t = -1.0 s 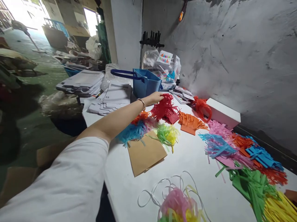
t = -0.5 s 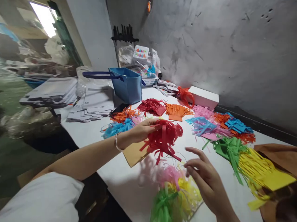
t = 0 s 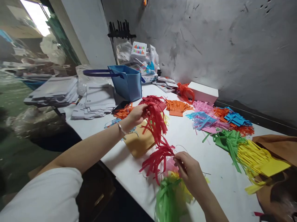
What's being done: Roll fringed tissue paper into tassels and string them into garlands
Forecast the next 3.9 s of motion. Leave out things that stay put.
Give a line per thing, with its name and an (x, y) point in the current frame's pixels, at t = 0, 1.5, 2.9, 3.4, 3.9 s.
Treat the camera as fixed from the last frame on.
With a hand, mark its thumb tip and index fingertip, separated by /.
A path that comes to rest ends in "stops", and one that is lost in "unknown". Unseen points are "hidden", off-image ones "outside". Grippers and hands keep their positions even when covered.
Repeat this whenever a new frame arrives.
red tissue tassel: (158, 158) (184, 187) hidden hidden outside
red tissue tassel: (156, 121) (151, 126) stops
pink, yellow and green tassel bunch: (173, 188) (173, 188) (202, 160) (219, 176) (219, 176)
white string: (179, 151) (175, 156) hidden (193, 157) (193, 157)
left hand: (152, 104)/(156, 107) (189, 192)/(198, 187) (208, 166)/(219, 156) (176, 128)/(177, 127) (169, 111)/(169, 111)
right hand: (177, 159)/(174, 163) (199, 199)/(194, 205) unknown

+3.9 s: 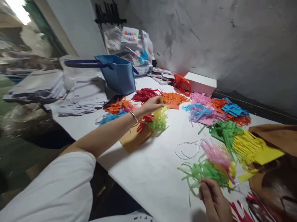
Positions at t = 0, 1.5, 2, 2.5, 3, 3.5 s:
light blue tissue tassel: (110, 118) (118, 117) (124, 121) (172, 187) (177, 206) (174, 211)
left hand: (163, 105)/(163, 104) (122, 104)/(122, 103) (123, 109)/(130, 98) (203, 189)/(204, 180) (200, 183)/(196, 183) (189, 192)/(192, 194)

